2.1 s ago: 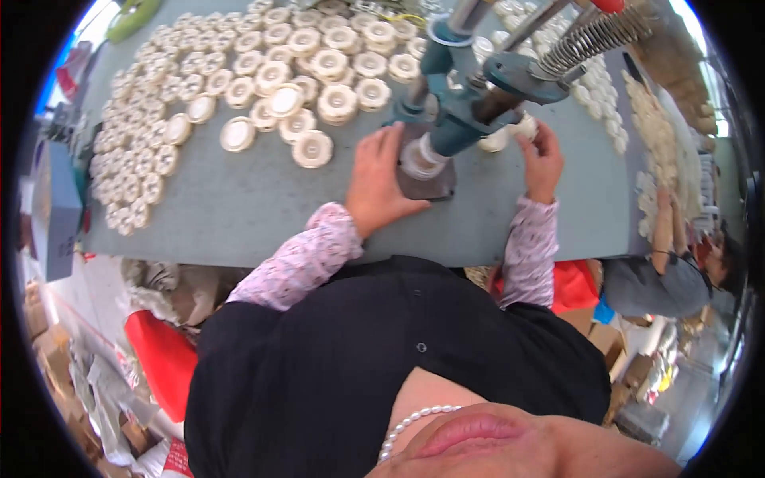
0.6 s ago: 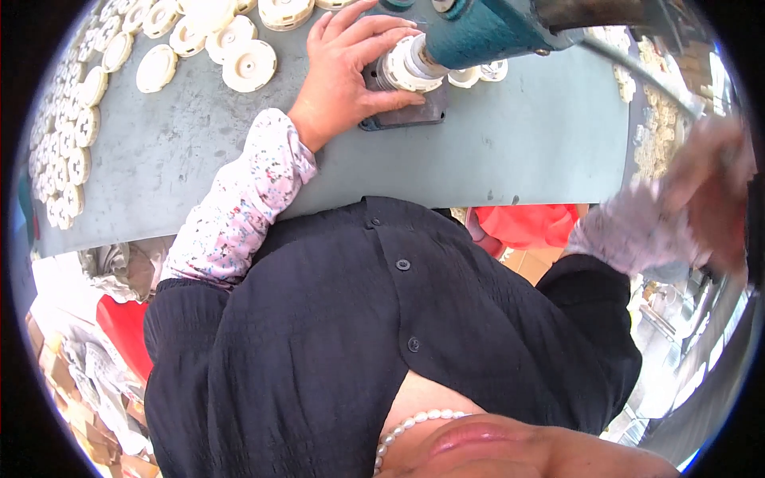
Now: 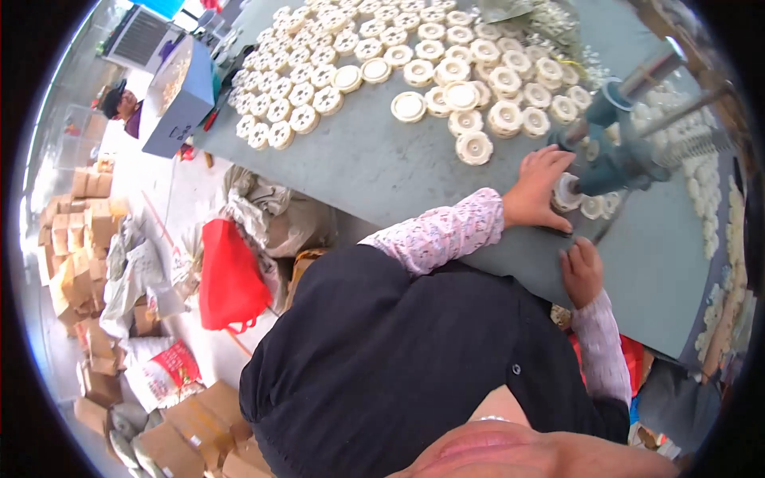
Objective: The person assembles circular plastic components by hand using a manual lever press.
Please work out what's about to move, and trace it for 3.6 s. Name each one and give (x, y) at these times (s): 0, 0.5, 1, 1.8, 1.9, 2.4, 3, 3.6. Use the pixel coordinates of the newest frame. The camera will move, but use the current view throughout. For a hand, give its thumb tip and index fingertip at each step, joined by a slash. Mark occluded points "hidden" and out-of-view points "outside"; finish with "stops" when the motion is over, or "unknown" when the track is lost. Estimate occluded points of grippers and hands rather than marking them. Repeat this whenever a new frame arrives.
cream round plastic assembly: (565, 191) (555, 165) (525, 152) stops
cream round plastic housing: (592, 207) (592, 207) (592, 207) (592, 207) (592, 207) (607, 211) (572, 200) (565, 187)
white plastic cap with metal spring: (611, 204) (611, 204) (611, 210) (619, 254) (625, 243) (606, 208) (569, 196) (565, 184)
left hand: (566, 228)/(572, 158) (548, 192)/(556, 146) (564, 221)/(575, 157) (564, 211)/(570, 163) (563, 207)/(570, 165) (563, 211)/(570, 167) (556, 231)/(577, 169) (555, 211)/(570, 177)
right hand: (565, 252)/(571, 255) (721, 265)/(740, 235) (609, 214)/(622, 200) (613, 253)/(627, 242) (616, 248)/(629, 238) (605, 214)/(615, 200) (564, 220)/(568, 208) unknown

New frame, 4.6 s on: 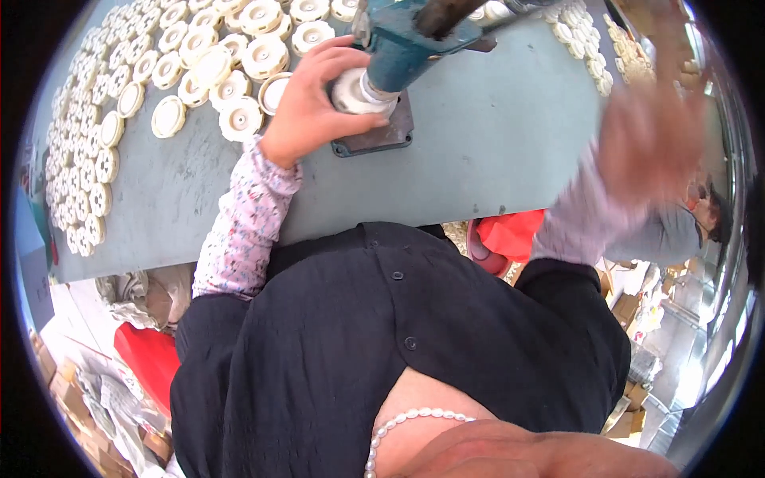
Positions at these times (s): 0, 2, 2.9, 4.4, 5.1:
metal press lever with red knob: (526, 14) (533, 51) hidden outside outside
cream round plastic assembly: hidden (379, 94) (296, 62) hidden hidden
cream round plastic housing: hidden hidden hidden (411, 48) (453, 110)
white plastic cap with metal spring: hidden hidden hidden (423, 87) (472, 150)
left hand: (376, 118)/(371, 64) (383, 121)/(382, 66) (312, 64)/(287, 32) (318, 95)/(318, 64) (438, 156)/(462, 103)
right hand: (545, 95)/(547, 72) (653, 127)/(660, 122) (458, 39)/(469, 30) (406, 63)/(421, 32) (458, 163)/(483, 124)

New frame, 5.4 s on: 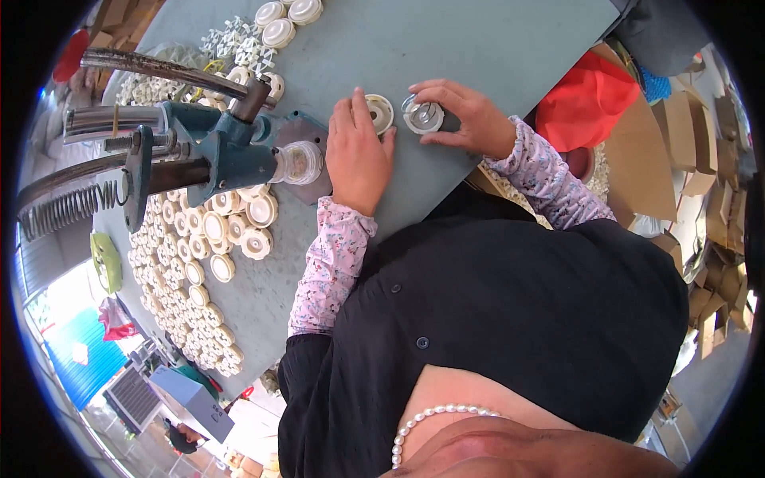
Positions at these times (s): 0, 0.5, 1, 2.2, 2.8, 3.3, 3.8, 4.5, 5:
cream round plastic housing: (375, 114) (398, 147) (401, 154) (399, 154) (404, 185) (380, 187) (362, 188) (299, 156) (303, 155)
white plastic cap with metal spring: (423, 115) (426, 122) (434, 127) (442, 114) (392, 152) (380, 179) (365, 193) (295, 151) (299, 150)
left hand: (389, 132)/(361, 93) (406, 167)/(391, 123) (409, 176)/(389, 130) (408, 175)/(385, 127) (418, 199)/(392, 151) (396, 204)/(371, 158) (371, 210)/(335, 161) (324, 162)/(276, 141) (332, 154)/(283, 145)
right hand: (426, 135)/(416, 97) (437, 138)/(438, 127) (444, 147)/(436, 128) (453, 123)/(449, 89) (411, 157)/(388, 145) (406, 195)/(384, 178) (386, 195)/(364, 168) (333, 142)/(305, 154) unknown

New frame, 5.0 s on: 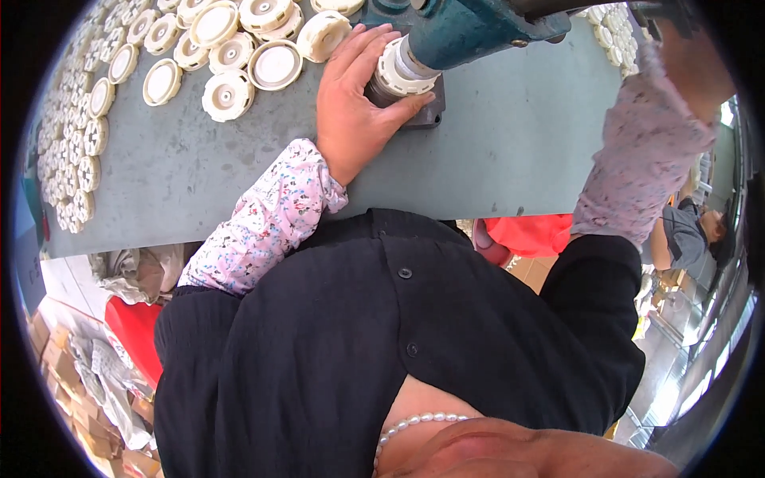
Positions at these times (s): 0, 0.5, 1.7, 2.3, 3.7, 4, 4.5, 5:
metal press lever with red knob: hidden (668, 94) (622, 138) (603, 135) (568, 129) outside stops
cream round plastic housing: (404, 69) (416, 70) (408, 69) (406, 70) (399, 73) (319, 19) hidden hidden
cream round plastic assembly: hidden hidden hidden hidden hidden hidden (488, 34) (497, 74)
cream round plastic assembly: hidden hidden hidden hidden hidden hidden (489, 8) (511, 39)
left hand: (424, 100)/(405, 41) (429, 102)/(417, 45) (393, 107)/(419, 57) (421, 101)/(410, 36) (408, 98)/(405, 41) (321, 55)/outside (408, 83)/(402, 30) (410, 117)/(403, 54)

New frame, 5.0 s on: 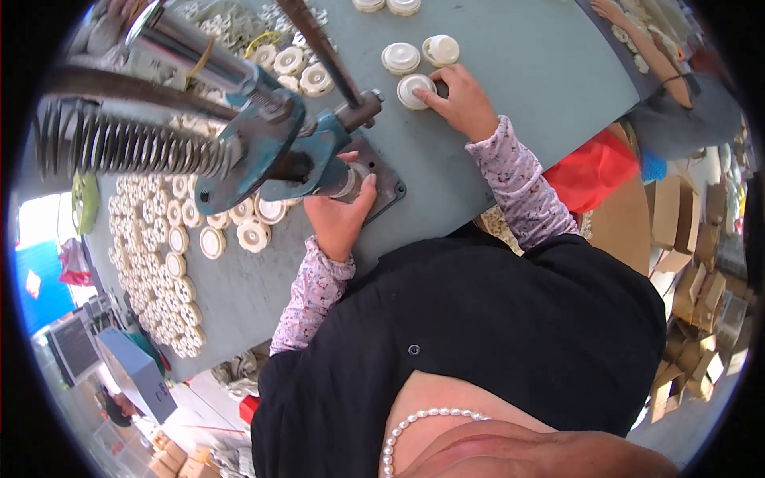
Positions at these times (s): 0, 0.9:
cream round plastic assembly: (416, 91) (352, 175)
left hand: (366, 180)/(332, 144) (379, 193)/(339, 156)
right hand: (417, 94)/(433, 80) (420, 122)/(406, 107)

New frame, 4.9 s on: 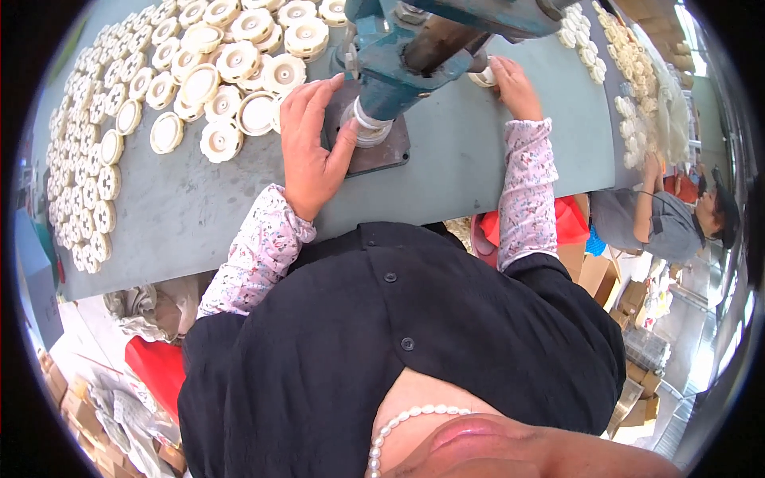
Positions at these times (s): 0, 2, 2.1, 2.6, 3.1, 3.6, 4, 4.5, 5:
metal press lever with red knob: hidden (537, 136) (537, 135) (529, 142) (451, 121) (475, 40) (488, 40) (512, 43) (567, 53)
cream round plastic assembly: hidden (373, 117) (373, 117) (372, 120) (368, 121) (267, 53) hidden hidden hidden
cream round plastic assembly: (483, 74) hidden hidden hidden hidden (481, 50) (418, 135) (378, 114) (383, 112)
left hand: (354, 126)/(337, 80) (389, 151)/(374, 87) (393, 150)/(373, 86) (373, 149)/(374, 90) (374, 147)/(365, 91) (279, 66)/(245, 34) (377, 160)/(345, 98) (388, 142)/(368, 88) (379, 146)/(381, 89)
right hand: (487, 62)/(491, 55) (636, 290)/(596, 239) (641, 292)/(599, 240) (602, 299)/(583, 254) (400, 209)/(432, 211) (474, 45)/(490, 37) (426, 145)/(420, 126) (584, 33)/(591, 18) (669, 193)/(630, 158)

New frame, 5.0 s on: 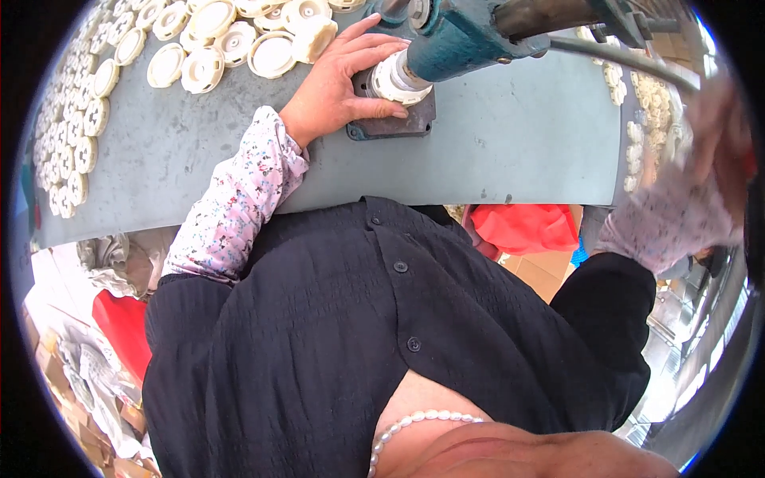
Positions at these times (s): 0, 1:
metal press lever with red knob: (628, 60) (531, 125)
right hand: (692, 216)/(669, 174) (483, 259)/(514, 254)

